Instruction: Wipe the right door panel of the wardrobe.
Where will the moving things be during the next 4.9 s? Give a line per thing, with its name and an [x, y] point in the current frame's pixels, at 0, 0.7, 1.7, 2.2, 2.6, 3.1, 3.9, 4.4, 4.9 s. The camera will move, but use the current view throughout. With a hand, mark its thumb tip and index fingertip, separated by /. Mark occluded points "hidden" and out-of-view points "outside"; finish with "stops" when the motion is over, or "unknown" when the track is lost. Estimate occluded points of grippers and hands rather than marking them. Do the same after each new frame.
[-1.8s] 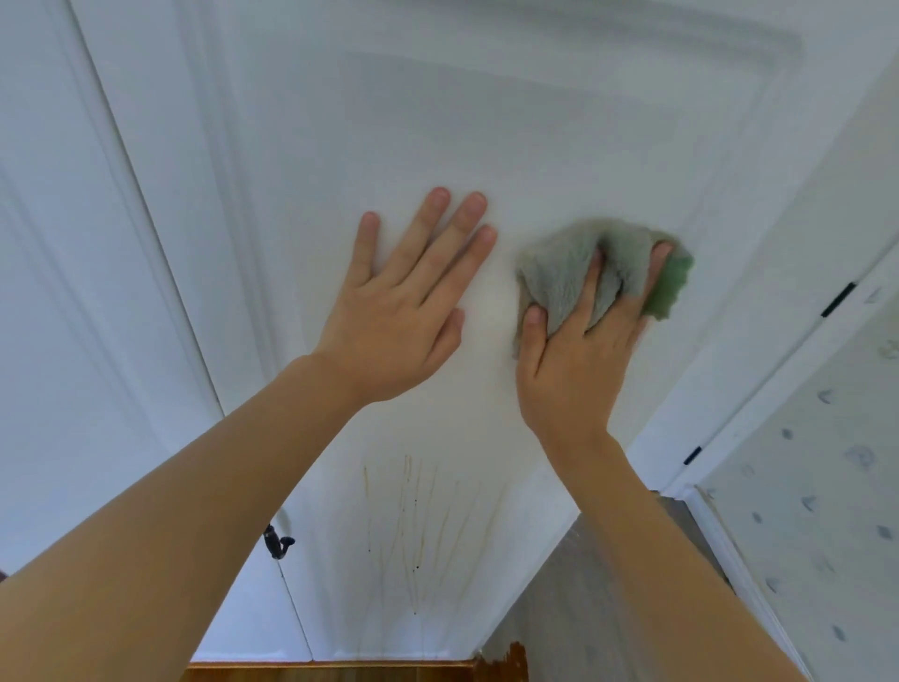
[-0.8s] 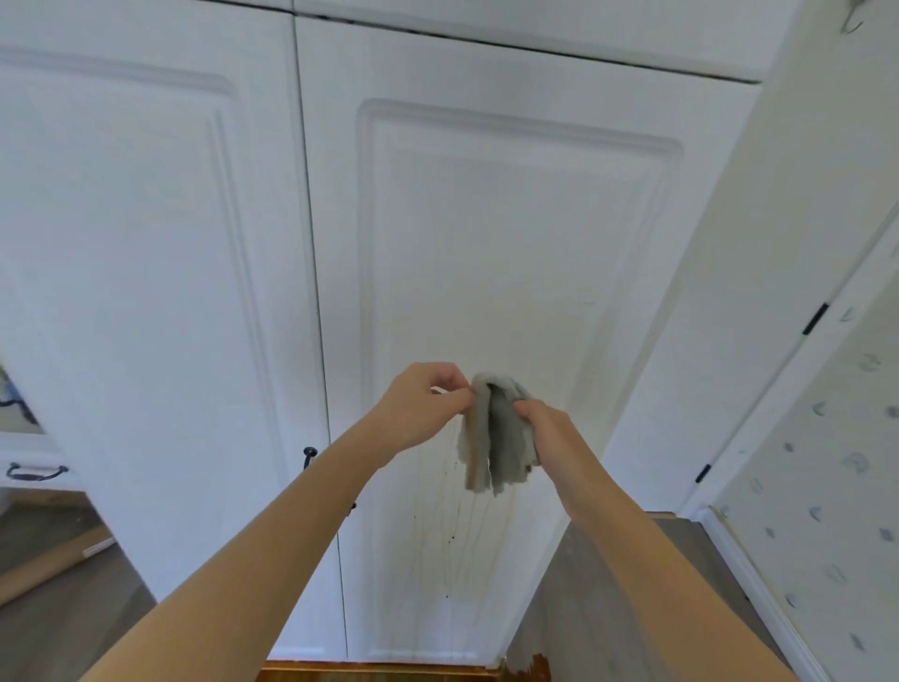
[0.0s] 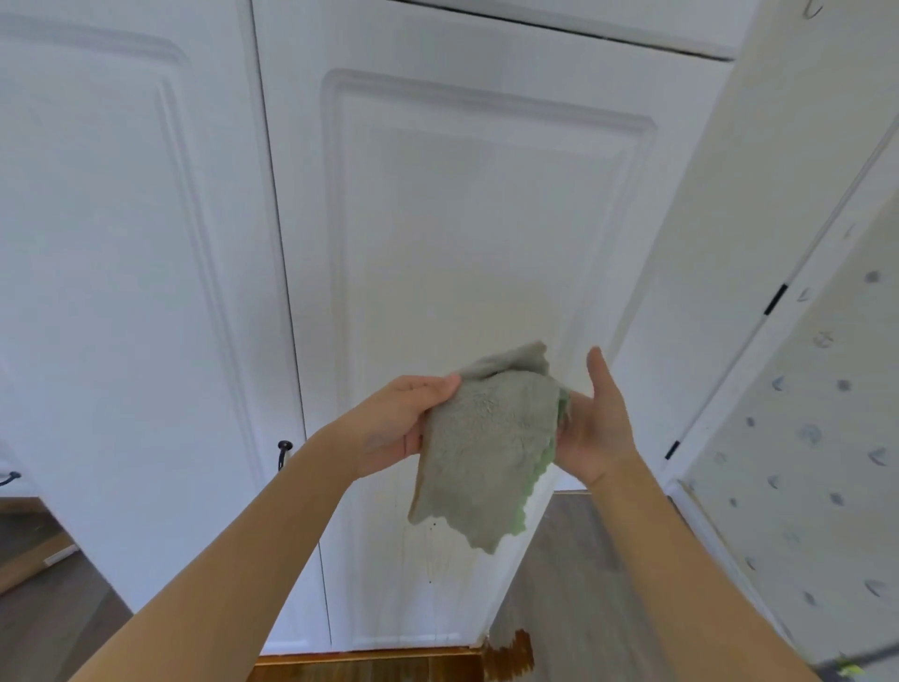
grey-green cleaning cloth: [489, 447] [480, 413] [485, 222] [573, 224] [532, 280] [485, 366] [459, 404] [452, 334] [446, 364]
left hand: [461, 377]/[487, 399] [450, 392]/[452, 369] [378, 255]/[391, 227] [437, 267]/[457, 210] [422, 269]/[442, 217] [394, 307]/[397, 251] [379, 345]/[389, 300] [364, 368]/[362, 329] [359, 419]/[365, 388]
right hand: [582, 345]/[506, 367] [499, 390]/[501, 359] [445, 255]/[459, 204] [538, 235]/[579, 197] [496, 308]/[505, 264] [465, 393]/[453, 359] [444, 431]/[427, 404] [420, 357]/[433, 318] [423, 387]/[418, 360]

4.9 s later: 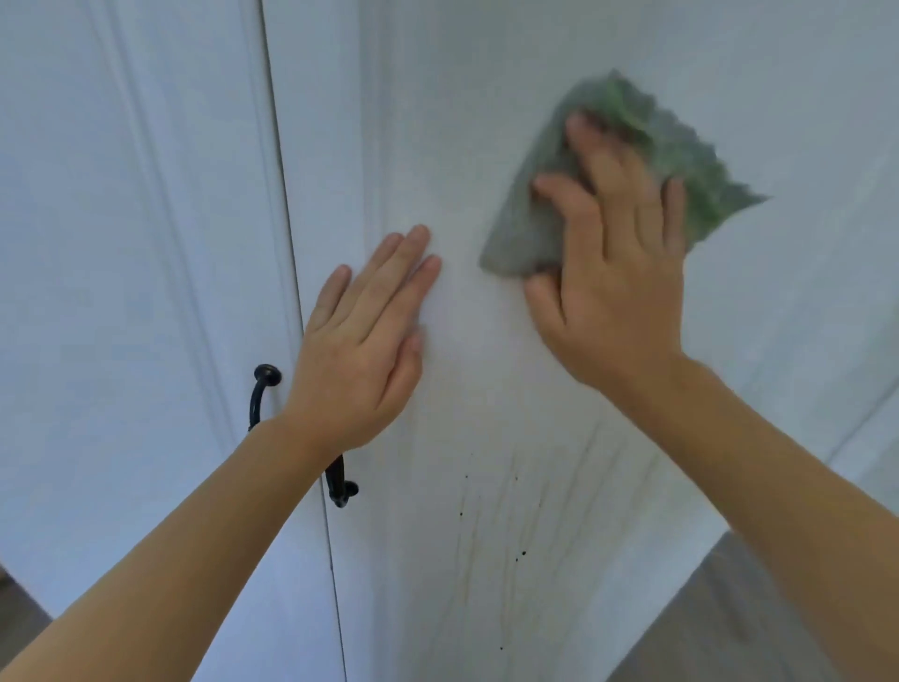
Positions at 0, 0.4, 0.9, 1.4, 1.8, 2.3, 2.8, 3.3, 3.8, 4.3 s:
grey-green cleaning cloth: [611, 176] [512, 375] [550, 305] [680, 411] [702, 351] [565, 480] [527, 452] [556, 369] [554, 427] [483, 543]
left hand: [410, 313]/[425, 246] [431, 341]/[431, 266] [437, 352]/[435, 272] [501, 389]/[515, 316] [503, 388]/[514, 316] [469, 417]/[473, 345] [463, 426]/[462, 348] [444, 462]/[437, 385] [439, 491]/[440, 406] [443, 482]/[442, 410]
right hand: [548, 243]/[544, 174] [450, 407]/[456, 350] [473, 334]/[518, 253] [610, 407]/[677, 352] [622, 360]/[758, 274] [528, 507]/[517, 457] [469, 474]/[487, 416] [487, 371]/[555, 309] [494, 441]/[516, 379] [453, 568]/[431, 529]

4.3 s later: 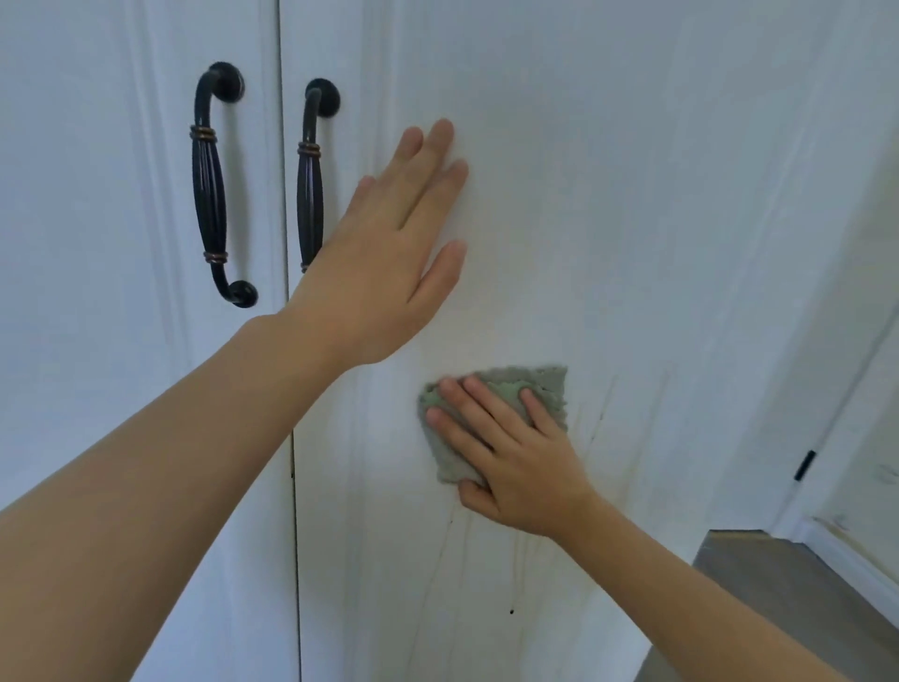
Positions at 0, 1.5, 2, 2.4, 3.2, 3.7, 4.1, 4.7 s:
grey-green cleaning cloth: [493, 418] [664, 372] [650, 466] [639, 204] [504, 281] [458, 395] [414, 480] [574, 388]
left hand: [458, 234]/[452, 163] [520, 274]/[533, 197] [522, 275]/[532, 195] [413, 339]/[411, 262] [354, 397]/[353, 326] [333, 408]/[340, 337] [315, 411]/[311, 344] [444, 405]/[449, 338]
right hand: [455, 461]/[429, 396] [607, 403]/[633, 325] [595, 478]/[633, 416] [573, 210]/[640, 136] [438, 298]/[480, 227] [413, 429]/[400, 362] [375, 522]/[356, 462] [525, 408]/[573, 350]

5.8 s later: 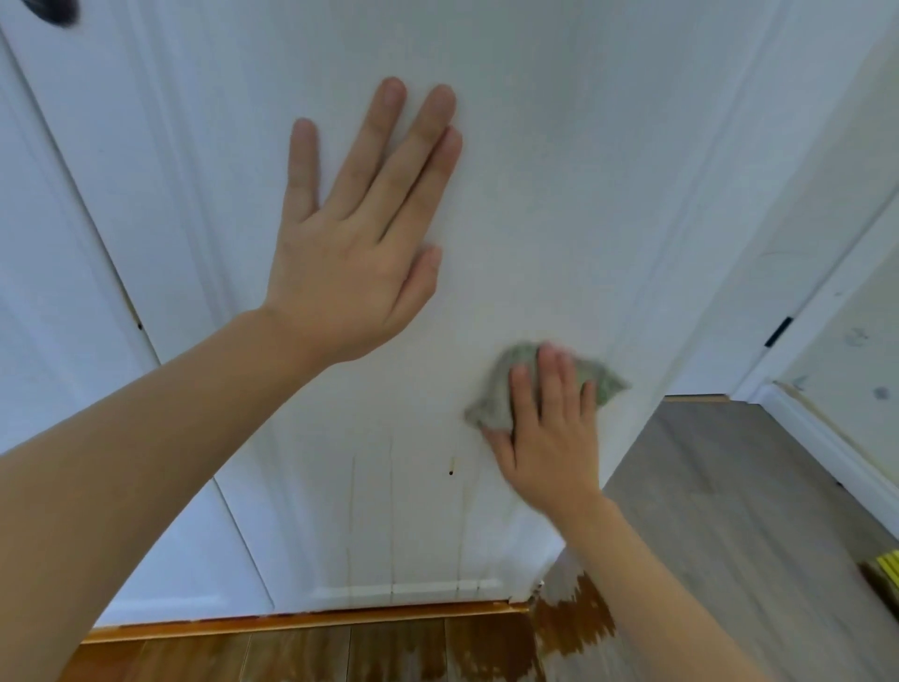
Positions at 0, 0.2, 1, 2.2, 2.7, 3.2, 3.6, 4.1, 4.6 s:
grey-green cleaning cloth: [541, 385] [616, 204] [522, 187] [384, 525] [374, 505] [373, 478] [382, 579] [396, 590] [372, 592]
left hand: [427, 223]/[432, 113] [430, 222]/[431, 114] [271, 272]/[229, 173] [266, 402]/[238, 343] [305, 486]/[290, 451] [302, 520]/[292, 478] [304, 504]/[295, 463] stops
right hand: [486, 411]/[520, 348] [557, 218]/[642, 146] [447, 219]/[518, 125] [400, 537]/[340, 537] [342, 530]/[317, 503] [343, 505]/[327, 472] [395, 588]/[347, 594] [416, 594]/[366, 618] [392, 603]/[337, 627]

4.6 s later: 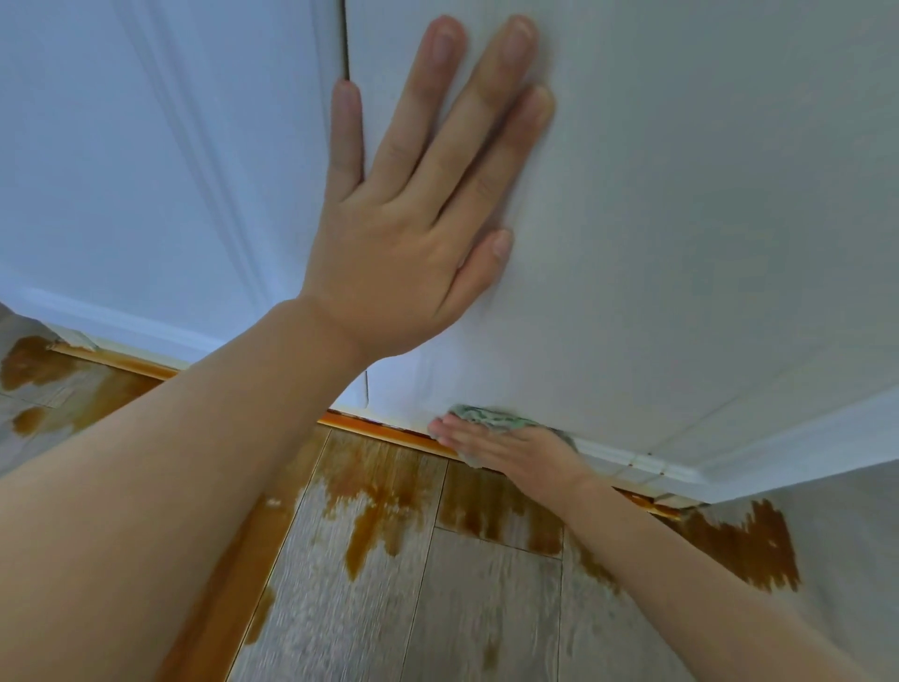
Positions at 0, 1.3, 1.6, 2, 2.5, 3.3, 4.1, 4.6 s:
grey-green cleaning cloth: [500, 429] outside outside hidden hidden [634, 447] [770, 473] outside
left hand: [503, 197]/[534, 48] outside unknown
right hand: [522, 452]/[447, 456] [856, 304]/outside outside unknown

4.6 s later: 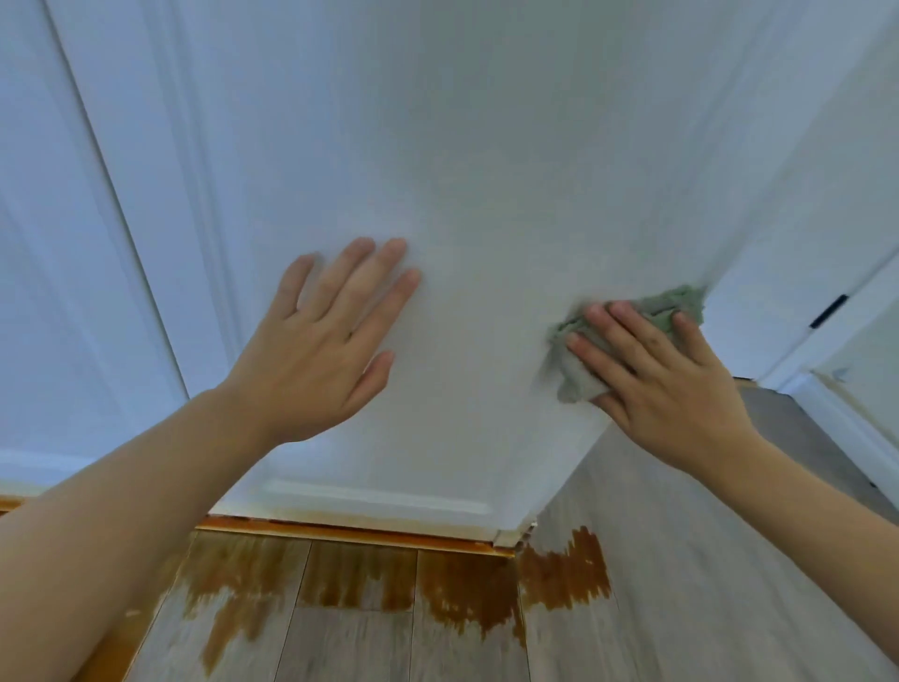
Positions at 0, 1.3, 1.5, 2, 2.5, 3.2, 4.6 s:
grey-green cleaning cloth: [625, 337] hidden hidden hidden outside hidden hidden

